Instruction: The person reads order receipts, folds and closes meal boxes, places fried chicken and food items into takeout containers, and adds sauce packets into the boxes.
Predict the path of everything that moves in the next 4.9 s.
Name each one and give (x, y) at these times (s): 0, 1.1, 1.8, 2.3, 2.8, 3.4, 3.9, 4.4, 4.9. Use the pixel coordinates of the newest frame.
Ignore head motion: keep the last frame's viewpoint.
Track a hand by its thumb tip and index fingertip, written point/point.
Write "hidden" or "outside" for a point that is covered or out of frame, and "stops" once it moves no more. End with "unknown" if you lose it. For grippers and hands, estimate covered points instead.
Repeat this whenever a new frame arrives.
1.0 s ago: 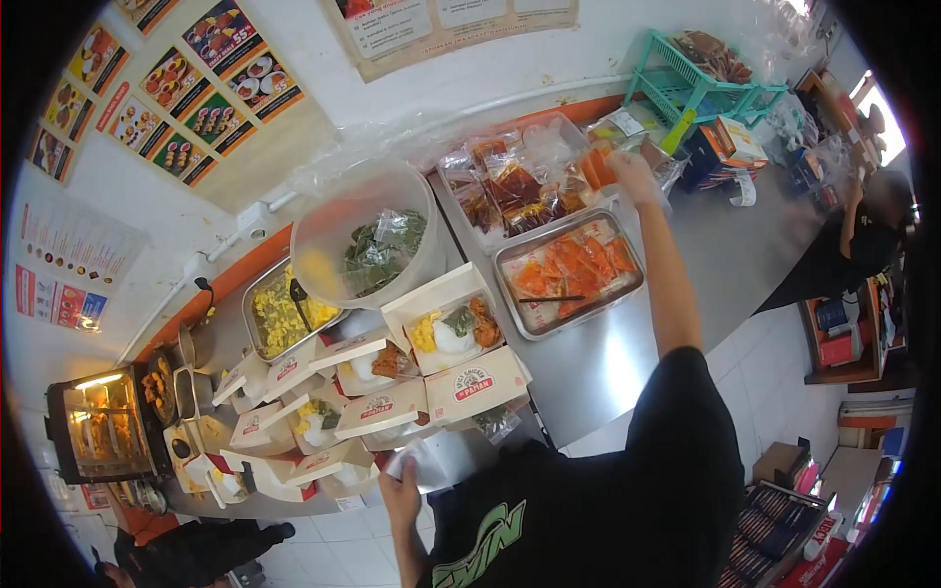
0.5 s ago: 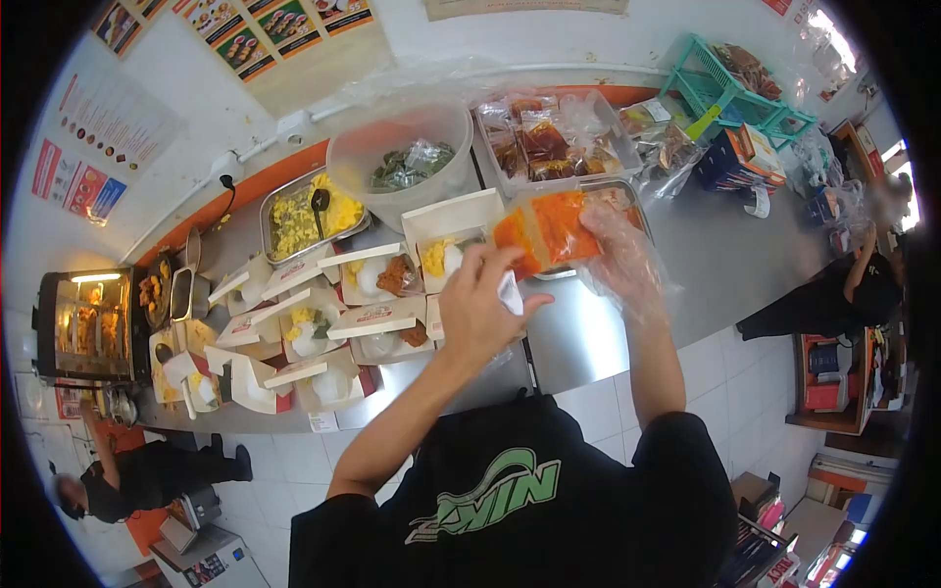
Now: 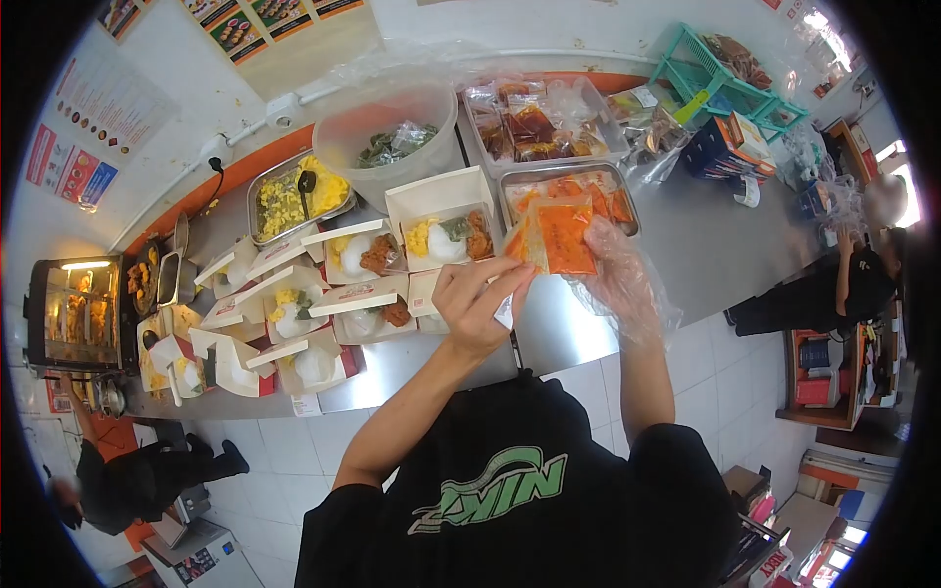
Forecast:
strip of orange sauce packets: (553, 238) (498, 348) (484, 328) (492, 312) (449, 278) (409, 269) (412, 246) (395, 243) (483, 235)
white paper receipt: (504, 312) (484, 333) (451, 297) (454, 278) (416, 213) (386, 199) (413, 198) (372, 196) (439, 218)
left hand: (525, 278)/(527, 268) (510, 337)/(507, 335) (481, 295)/(478, 294) (485, 304)/(475, 290) (435, 267)/(435, 253) (404, 248)/(401, 239) (444, 218)/(428, 226) (413, 197)/(404, 214) (475, 213)/(468, 220)
right hand: (590, 230)/(570, 215) (535, 351)/(520, 329) (535, 335)/(528, 321) (519, 286)/(515, 286) (485, 273)/(476, 258) (457, 277)/(440, 262) (451, 250)/(458, 239) (436, 271)/(437, 264) (523, 239)/(531, 230)

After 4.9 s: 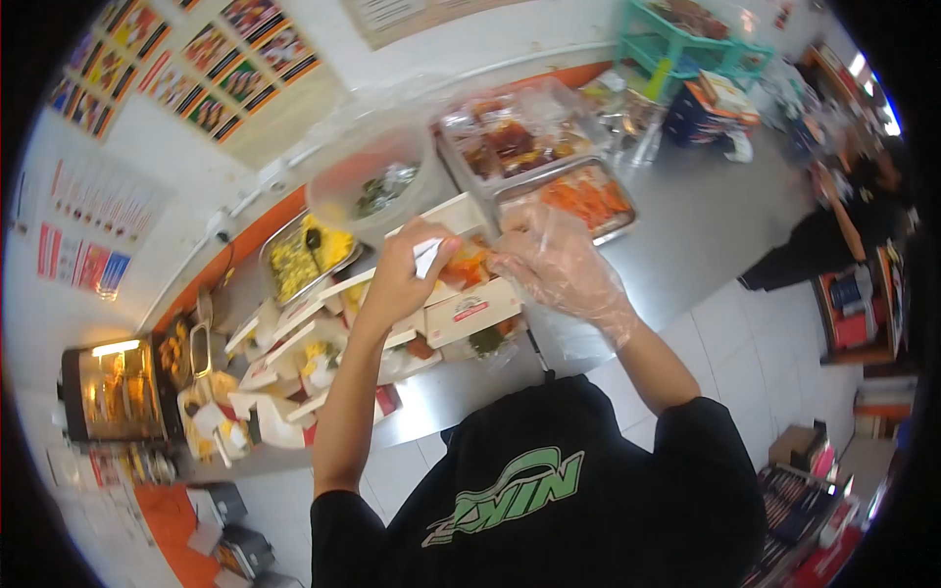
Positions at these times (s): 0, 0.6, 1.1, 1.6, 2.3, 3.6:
strip of orange sauce packets: (469, 263) (680, 441) (732, 512) (837, 474) (881, 433) hidden
white paper receipt: (426, 256) (626, 418) (742, 480) (844, 462) (885, 426) hidden
left hand: (458, 245)/(454, 251) (646, 427)/(643, 433) (738, 496)/(735, 494) (840, 473)/(840, 470) (882, 432)/(881, 431) unknown
right hand: (505, 259)/(511, 249) (696, 446)/(681, 449) (732, 532)/(726, 528) (837, 483)/(842, 482) (881, 437)/(882, 437) unknown

